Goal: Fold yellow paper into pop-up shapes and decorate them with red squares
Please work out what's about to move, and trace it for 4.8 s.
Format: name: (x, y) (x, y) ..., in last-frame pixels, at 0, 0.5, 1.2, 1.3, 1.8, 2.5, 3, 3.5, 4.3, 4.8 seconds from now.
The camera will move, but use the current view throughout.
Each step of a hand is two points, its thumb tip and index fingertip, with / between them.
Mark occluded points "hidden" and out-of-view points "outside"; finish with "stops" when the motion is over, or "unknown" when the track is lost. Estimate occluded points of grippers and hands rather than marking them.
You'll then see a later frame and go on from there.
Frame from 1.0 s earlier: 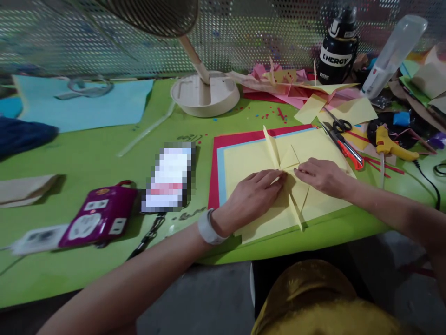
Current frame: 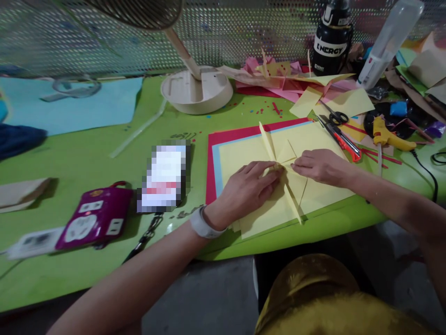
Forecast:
left hand: (271, 182)/(282, 174) (283, 182)/(286, 166) (286, 184)/(289, 165) (287, 184)/(289, 165) (286, 184)/(289, 168) (281, 182)/(284, 168) (284, 172)/(283, 164) (297, 166)/(274, 168) (289, 166)/(267, 171) (284, 167)/(265, 165)
right hand: (301, 168)/(295, 170) (302, 166)/(294, 169) (301, 177)/(293, 170) (302, 177)/(295, 171) (301, 173)/(291, 159) (291, 187)/(294, 168) (294, 183)/(298, 168) stops

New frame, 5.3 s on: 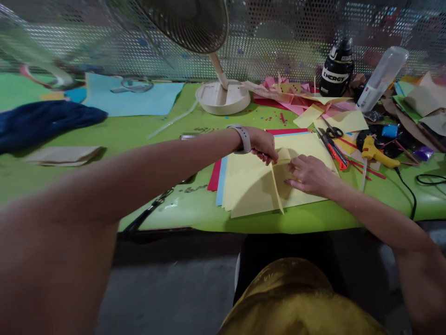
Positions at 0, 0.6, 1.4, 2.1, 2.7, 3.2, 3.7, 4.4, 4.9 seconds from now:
folded yellow paper shape: (282, 166) (281, 166) (281, 166) (280, 163) (279, 150) (280, 161) (284, 166) (284, 169) (286, 169)
left hand: (277, 166)/(267, 165) (278, 168)/(267, 169) (275, 168)/(267, 170) (273, 164)/(265, 169) (267, 147)/(264, 149) (272, 157)/(271, 159) (275, 171)/(283, 168) (279, 179)/(284, 169) (283, 184)/(290, 168)
right hand: (286, 182)/(290, 173) (285, 181)/(290, 173) (287, 181)/(290, 171) (296, 161)/(300, 162) (296, 162)/(283, 153) (294, 166)/(290, 169) (296, 169)/(295, 171) (293, 168)/(296, 170) (295, 161)/(295, 163)

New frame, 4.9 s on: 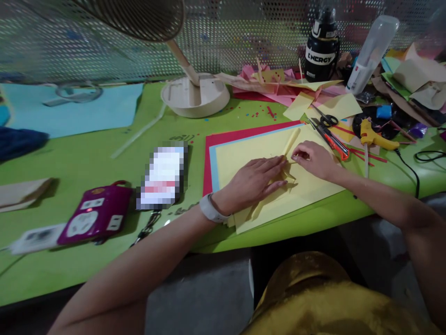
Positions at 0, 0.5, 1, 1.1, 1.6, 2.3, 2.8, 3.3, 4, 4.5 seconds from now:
left hand: (285, 183)/(289, 164) (292, 190)/(290, 166) (289, 189)/(288, 168) (289, 188)/(287, 169) (290, 187)/(289, 166) (288, 183)/(290, 167) (289, 182)/(289, 167) (289, 171)/(286, 165) (299, 168)/(280, 167) (286, 169)/(270, 169)
right hand: (293, 156)/(294, 159) (295, 158)/(292, 155) (298, 159)/(291, 155) (298, 159)/(291, 155) (300, 159)/(290, 151) (293, 159)/(301, 160) (299, 167)/(307, 169) (296, 166)/(306, 169) stops

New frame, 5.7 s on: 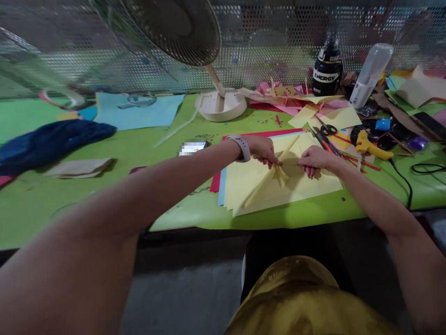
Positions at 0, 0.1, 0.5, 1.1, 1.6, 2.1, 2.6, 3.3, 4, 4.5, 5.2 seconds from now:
folded yellow paper shape: (284, 165) (284, 164) (277, 165) (277, 161) (279, 158) (281, 150) (279, 146) (278, 146) (273, 144) stops
left hand: (282, 170)/(270, 168) (282, 166)/(270, 165) (275, 139)/(267, 154) (282, 158)/(280, 161) (283, 148)/(283, 152) (282, 145)/(285, 153) (278, 143)/(283, 152) (275, 141)/(273, 152) (278, 141)/(273, 153) (279, 141)/(272, 156) (277, 143)/(280, 148)
right hand: (298, 167)/(304, 170) (298, 165)/(303, 169) (288, 159)/(295, 161) (282, 157)/(292, 159) (284, 144)/(296, 152) (290, 136)/(296, 151) (281, 150)/(294, 161) (290, 148)/(292, 150) (286, 171)/(274, 170) (279, 166)/(280, 165) (284, 155)/(282, 155)

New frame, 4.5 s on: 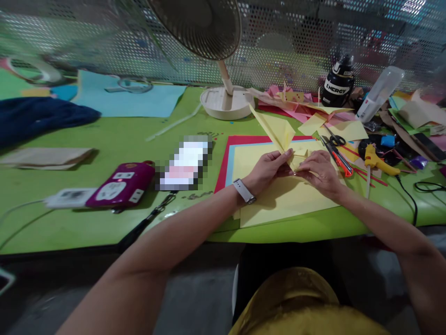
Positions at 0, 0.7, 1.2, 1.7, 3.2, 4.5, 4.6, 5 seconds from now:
left hand: (297, 150)/(285, 164) (293, 151)/(294, 156) (291, 151)/(299, 157) (289, 144)/(299, 154) (299, 162)/(301, 159) (292, 152)/(294, 148) (294, 154)/(296, 150) (296, 156)/(297, 154)
right hand: (292, 174)/(291, 173) (299, 164)/(294, 163) (296, 164)/(298, 156) (295, 167)/(296, 161) (296, 165)/(297, 165) (302, 156)/(310, 150) (297, 161)/(302, 158) (295, 166)/(299, 165)

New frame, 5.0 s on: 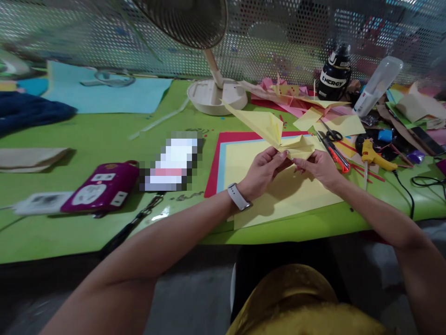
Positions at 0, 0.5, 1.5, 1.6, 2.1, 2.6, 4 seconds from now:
left hand: (290, 153)/(292, 150) (291, 152)/(293, 149) (294, 151)/(289, 168) (292, 151)/(289, 168) (293, 150)/(291, 169) (293, 153)/(291, 171) (293, 154)/(287, 165)
right hand: (290, 163)/(295, 162) (291, 158)/(293, 162) (298, 156)/(299, 161) (299, 154)/(299, 159) (303, 153)/(303, 163) (303, 149)/(305, 163) (294, 168)/(299, 178)

